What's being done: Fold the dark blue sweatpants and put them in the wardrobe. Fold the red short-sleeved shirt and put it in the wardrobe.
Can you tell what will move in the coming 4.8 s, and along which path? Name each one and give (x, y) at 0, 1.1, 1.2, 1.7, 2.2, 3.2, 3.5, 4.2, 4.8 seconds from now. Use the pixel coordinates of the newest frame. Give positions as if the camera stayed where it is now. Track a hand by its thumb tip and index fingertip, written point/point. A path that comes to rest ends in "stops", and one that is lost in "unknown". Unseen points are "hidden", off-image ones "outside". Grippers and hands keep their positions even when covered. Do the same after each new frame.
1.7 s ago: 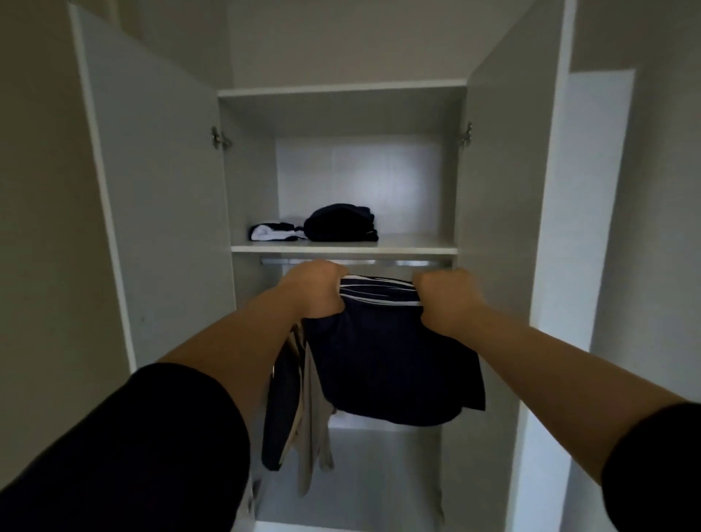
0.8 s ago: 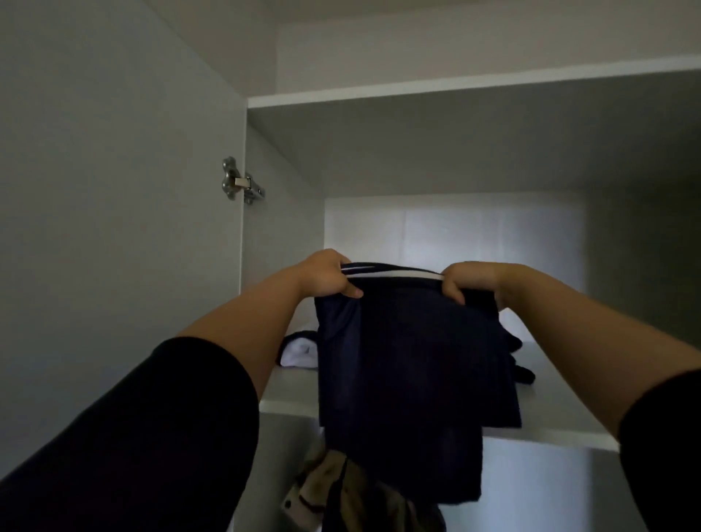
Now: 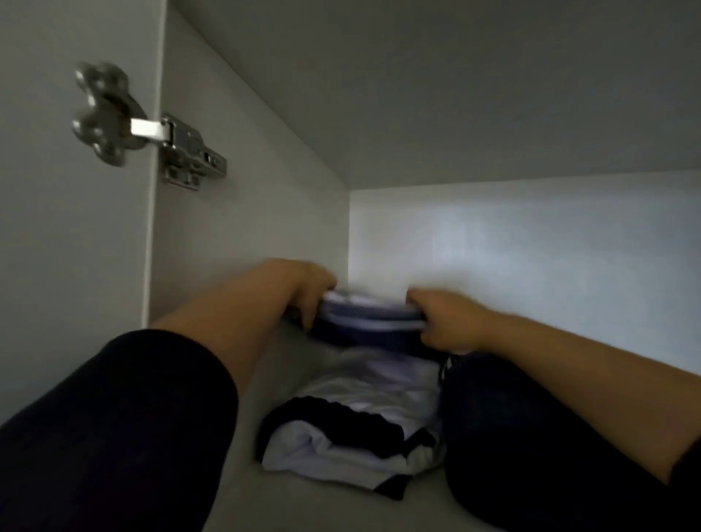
dark blue sweatpants with white stripes: (370, 326) (317, 390) (317, 390) hidden hidden hidden hidden hidden hidden
left hand: (311, 321)/(320, 300) (405, 367)/(403, 334) (461, 389)/(459, 330) unknown
right hand: (426, 332)/(416, 318) (466, 370)/(483, 346) (536, 399)/(558, 358) unknown

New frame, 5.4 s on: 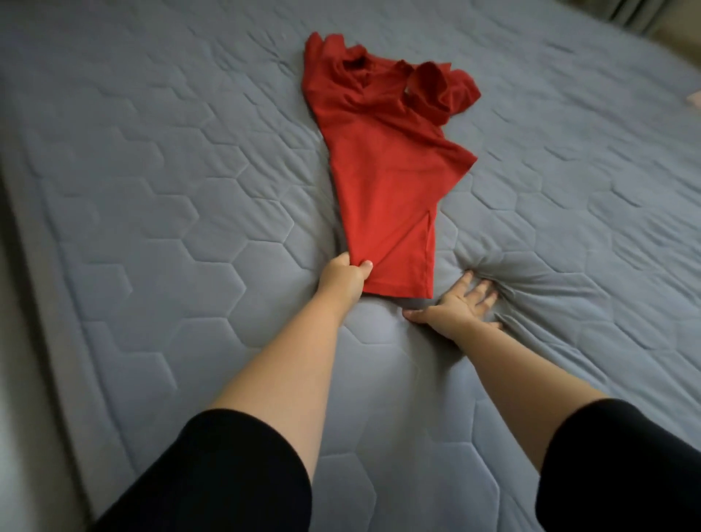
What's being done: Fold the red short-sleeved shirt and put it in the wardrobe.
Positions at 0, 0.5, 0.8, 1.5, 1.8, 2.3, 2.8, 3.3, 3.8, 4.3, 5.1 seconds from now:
red short-sleeved polo shirt: (386, 148) (541, 481) outside outside hidden hidden hidden hidden hidden hidden hidden
left hand: (367, 265)/(366, 259) outside outside outside outside unknown
right hand: (397, 311)/(473, 270) (481, 361)/(462, 378) outside outside outside unknown

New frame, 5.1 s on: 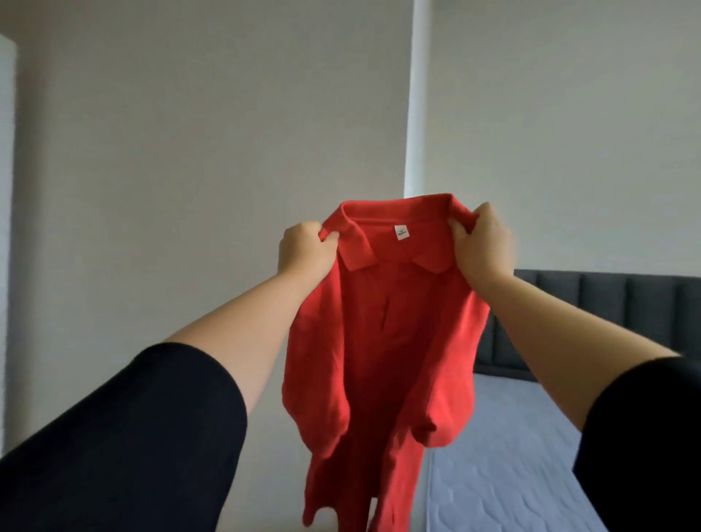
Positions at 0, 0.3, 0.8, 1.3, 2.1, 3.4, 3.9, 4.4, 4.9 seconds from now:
red short-sleeved polo shirt: (383, 362) (521, 381) outside outside outside outside outside outside outside
left hand: (334, 233)/(323, 252) (427, 202)/(405, 209) (473, 408)/(465, 403) (487, 426)/(484, 436) (452, 511)/(451, 518) outside outside outside outside
right hand: (455, 219)/(470, 226) (583, 188)/(609, 202) (629, 434)/(632, 434) (573, 441)/(580, 440) outside outside outside outside outside

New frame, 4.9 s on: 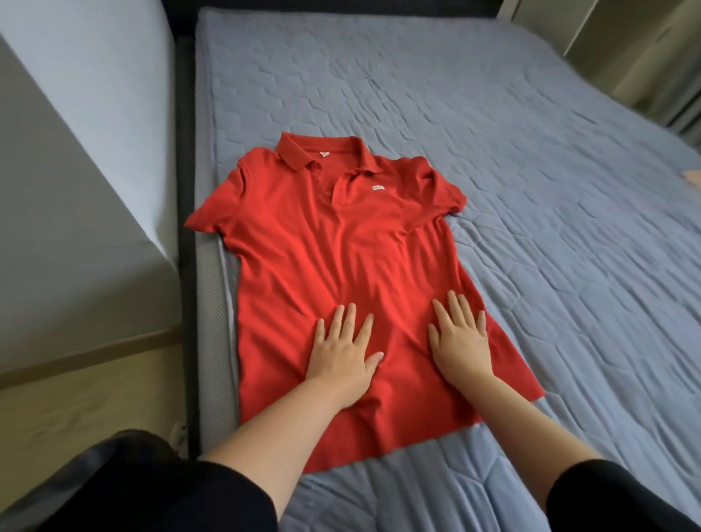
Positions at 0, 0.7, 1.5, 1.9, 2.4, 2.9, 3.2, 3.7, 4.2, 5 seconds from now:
red short-sleeved polo shirt: (356, 291) (357, 284) (355, 293) (362, 307) (369, 300) (361, 283) (361, 276) (364, 273) (355, 270) (350, 264)
left hand: (381, 348)/(368, 309) (366, 425)/(381, 413) (322, 461)/(331, 411) (304, 474)/(304, 485) (257, 346)/(256, 320) (231, 237)/(234, 236) (226, 209)/(232, 212) (199, 231)/(205, 231) (292, 237)/(306, 233) (260, 235)/(266, 237)
right hand: (431, 323)/(439, 296) (536, 373)/(539, 389) (424, 398)/(439, 363) (407, 383)/(433, 347) (337, 333)/(354, 299) (312, 248)/(335, 229) (312, 260)/(332, 236) (311, 259)/(330, 235) (350, 239)/(345, 237) (334, 220)/(337, 226)

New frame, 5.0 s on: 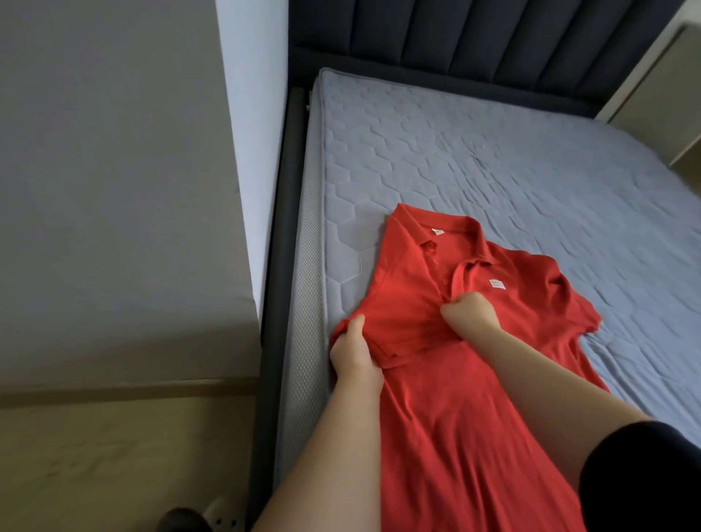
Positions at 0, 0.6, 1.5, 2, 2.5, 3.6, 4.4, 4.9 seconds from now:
red short-sleeved polo shirt: (466, 373) (461, 381) (473, 393) (477, 388) (469, 390) (466, 383) (465, 359) (480, 439)
left hand: (367, 314)/(370, 315) (370, 321)/(374, 324) (482, 365)/(471, 318) (476, 373)/(464, 329) (474, 355)/(454, 314) (465, 300)/(460, 286) (402, 254)/(413, 245) (387, 337)/(393, 340)
right hand: (447, 310)/(446, 317) (405, 275)/(419, 260) (577, 328)/(583, 345) (601, 301)/(600, 293) (525, 377)/(528, 340) (518, 363)/(518, 346) (524, 277)/(524, 263) (583, 370)/(568, 376)

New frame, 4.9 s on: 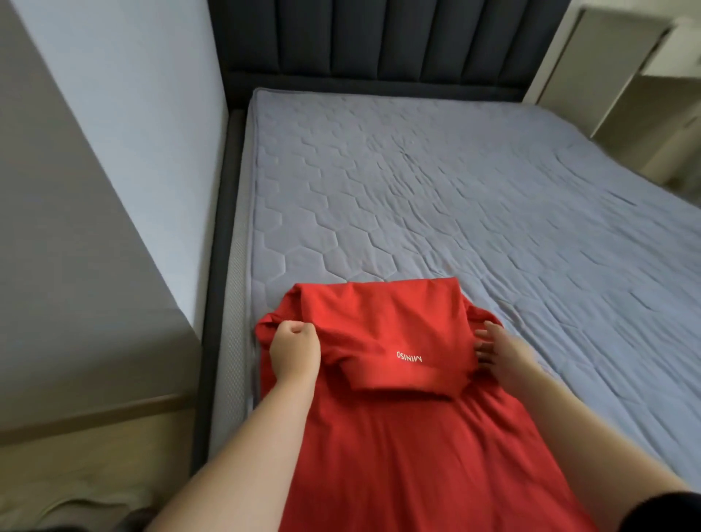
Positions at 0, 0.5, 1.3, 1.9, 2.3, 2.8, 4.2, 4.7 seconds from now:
red short-sleeved polo shirt: (394, 400) (393, 404) (398, 402) (389, 388) (389, 388) (389, 388) (406, 432) (413, 429)
left hand: (304, 325)/(310, 327) (334, 328)/(335, 328) (312, 290)/(304, 317) (296, 284)/(285, 271) (338, 325)/(326, 293) (336, 309)/(325, 271) (315, 452)/(333, 442) (306, 365)/(317, 360)
right hand: (483, 328)/(472, 335) (460, 326)/(455, 328) (460, 290)/(464, 313) (458, 283)/(467, 276) (428, 312)/(439, 292) (437, 305)/(429, 258) (519, 452)/(505, 432) (501, 354)/(505, 347)

